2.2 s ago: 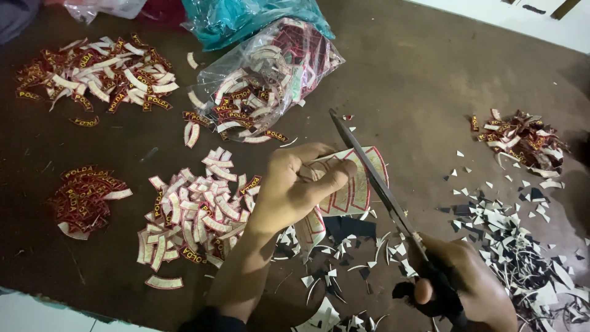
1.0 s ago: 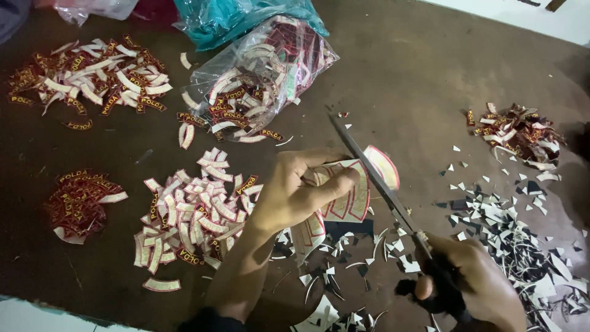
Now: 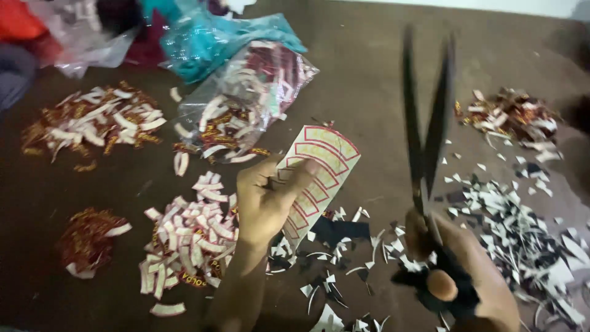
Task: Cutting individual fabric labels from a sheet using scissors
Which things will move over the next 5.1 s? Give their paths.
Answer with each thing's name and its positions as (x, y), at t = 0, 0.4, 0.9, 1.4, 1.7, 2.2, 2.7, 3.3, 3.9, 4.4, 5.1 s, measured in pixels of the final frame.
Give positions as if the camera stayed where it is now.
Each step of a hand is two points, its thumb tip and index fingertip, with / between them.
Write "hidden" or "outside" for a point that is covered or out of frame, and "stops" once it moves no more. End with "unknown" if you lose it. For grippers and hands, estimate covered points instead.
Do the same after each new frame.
large black-handled scissors: (424, 203) (403, 227) (398, 232) (393, 231) (395, 231) (396, 229) (409, 234) (382, 224) (395, 228) (396, 238) (387, 231)
fabric sheet of red-outlined labels: (313, 180) (299, 178) (307, 185) (303, 187) (303, 189) (302, 190) (299, 198) (301, 202) (298, 208) (308, 230) (303, 224)
left hand: (315, 166)/(277, 197) (297, 168)/(271, 199) (306, 172)/(282, 205) (302, 175)/(270, 207) (303, 177)/(288, 205) (303, 178)/(298, 196) (297, 187)/(304, 189) (301, 186)/(284, 210) (304, 193)/(314, 181) (323, 216)/(332, 204) (316, 210)/(328, 196)
right hand: (450, 278)/(424, 259) (415, 279)/(437, 287) (410, 299)/(414, 293) (409, 291)/(423, 292) (410, 296)/(424, 284) (403, 288)/(430, 286) (415, 292)/(437, 289) (401, 292)/(413, 276) (403, 290)/(429, 278) (423, 314)/(427, 279) (408, 300)/(422, 279)

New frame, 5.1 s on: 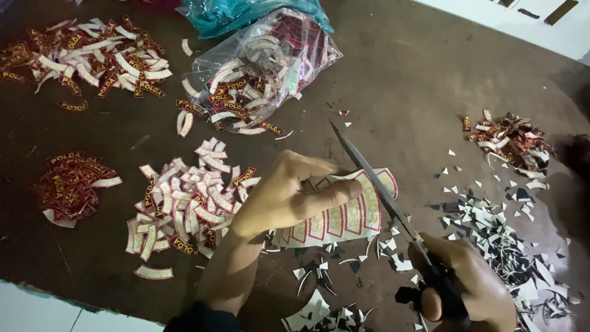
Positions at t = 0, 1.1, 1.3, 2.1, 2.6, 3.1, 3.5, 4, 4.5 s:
large black-handled scissors: (407, 231) (410, 240) (406, 234) (453, 264) outside outside outside outside outside
fabric sheet of red-outlined labels: (334, 209) (341, 219) (337, 217) (345, 225) (354, 288) outside outside outside outside
left hand: (354, 198)/(361, 185) (364, 206)/(372, 198) (359, 203)/(370, 189) (363, 209)/(357, 190) (378, 279)/(361, 239) outside outside outside/(316, 310) outside
right hand: (429, 301)/(431, 281) (440, 323)/(424, 281) (427, 311)/(421, 282) (429, 327)/(415, 298) outside outside outside outside outside

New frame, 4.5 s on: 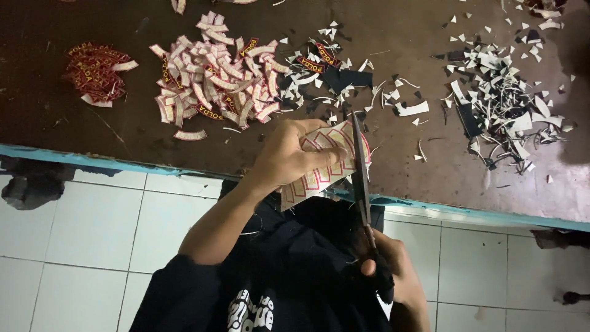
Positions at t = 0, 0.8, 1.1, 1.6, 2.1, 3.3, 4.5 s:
large black-handled scissors: (363, 208) (369, 216) (370, 217) (369, 214) (373, 208) (404, 143) (370, 212)
fabric sheet of red-outlined labels: (323, 164) (321, 177) (316, 178) (320, 183) (328, 179) (335, 183) (285, 143)
left hand: (345, 159)/(339, 145) (341, 168)/(341, 163) (340, 162)/(331, 171) (341, 174)/(327, 174) (349, 167)/(344, 170) (356, 181)/(360, 169) (313, 155)/(307, 145)
right hand: (369, 267)/(368, 263) (370, 274)/(357, 260) (368, 271)/(376, 269) (370, 267)/(369, 261) (383, 263)/(383, 256) (362, 182)/(365, 188) (349, 265)/(345, 255)

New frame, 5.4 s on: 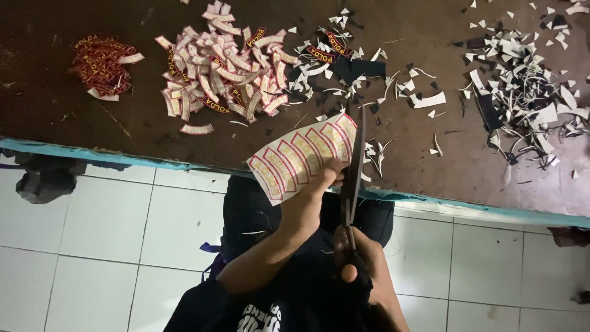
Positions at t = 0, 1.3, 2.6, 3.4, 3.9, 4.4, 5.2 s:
large black-handled scissors: (348, 207) (352, 205) (362, 206) (364, 203) (366, 200) (369, 198) (377, 180)
fabric sheet of red-outlined labels: (302, 156) (306, 151) (313, 155) (313, 154) (311, 154) (314, 151) (325, 138)
left hand: (339, 177)/(338, 175) (342, 170)/(328, 165) (347, 175)/(336, 174) (343, 176)/(335, 175) (340, 179)/(335, 176) (341, 177)/(341, 163) (348, 164)/(345, 136)
right hand: (349, 270)/(340, 257) (344, 262)/(350, 254) (358, 263)/(364, 254) (357, 258)/(363, 254) (361, 255)/(367, 251) (363, 250)/(370, 246) (367, 228)/(373, 229)

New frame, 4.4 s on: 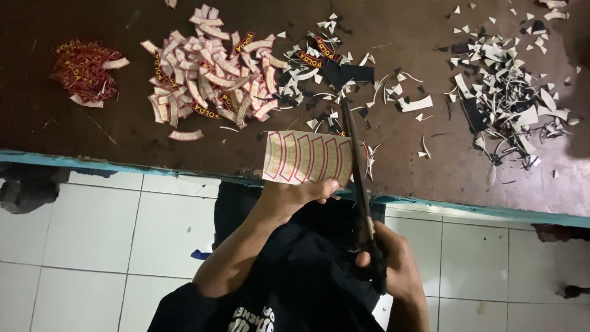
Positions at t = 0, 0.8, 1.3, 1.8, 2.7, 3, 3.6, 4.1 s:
large black-handled scissors: (363, 203) (371, 184) (361, 201) (342, 205) (344, 203) (345, 201) (351, 202) (350, 202)
fabric sheet of red-outlined labels: (308, 158) (318, 144) (305, 134) (302, 146) (302, 147) (304, 147) (305, 152) (307, 156)
left hand: (335, 183)/(336, 169) (342, 170)/(338, 142) (324, 149)/(326, 142) (332, 161)/(328, 156) (332, 161)/(326, 166) (331, 167)/(337, 165) (336, 167)/(328, 163) (335, 172)/(329, 177)
right hand: (359, 256)/(365, 251) (361, 233)/(367, 234) (364, 257)/(350, 245) (339, 260)/(341, 254) (341, 260)/(344, 252) (339, 256)/(344, 252) (344, 259)/(353, 253) (346, 260)/(353, 252)

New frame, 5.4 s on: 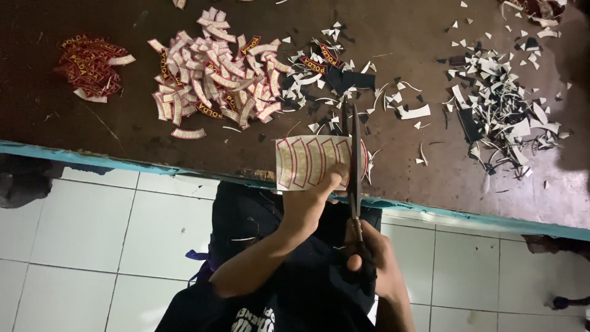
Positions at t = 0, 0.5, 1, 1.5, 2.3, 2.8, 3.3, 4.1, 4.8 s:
large black-handled scissors: (356, 205) (357, 205) (359, 201) (363, 203) (363, 199) (367, 182) (370, 198) (363, 204) (361, 205)
fabric sheet of red-outlined labels: (316, 162) (319, 164) (319, 163) (322, 162) (320, 162) (328, 145) (328, 131) (331, 137) (328, 140)
left hand: (342, 176)/(343, 183) (344, 175)/(332, 171) (345, 170)/(343, 164) (349, 169)/(337, 165) (347, 172)/(342, 178) (351, 153)/(349, 162) (342, 146)/(340, 142) (351, 159)/(341, 145) (349, 158)/(340, 145)
right hand: (355, 262)/(354, 251) (358, 260)/(353, 249) (355, 255)/(358, 249) (369, 260)/(364, 250) (361, 255)/(358, 246) (357, 218)/(365, 230) (373, 252)/(353, 239) (362, 265)/(353, 250) (361, 266)/(351, 248)

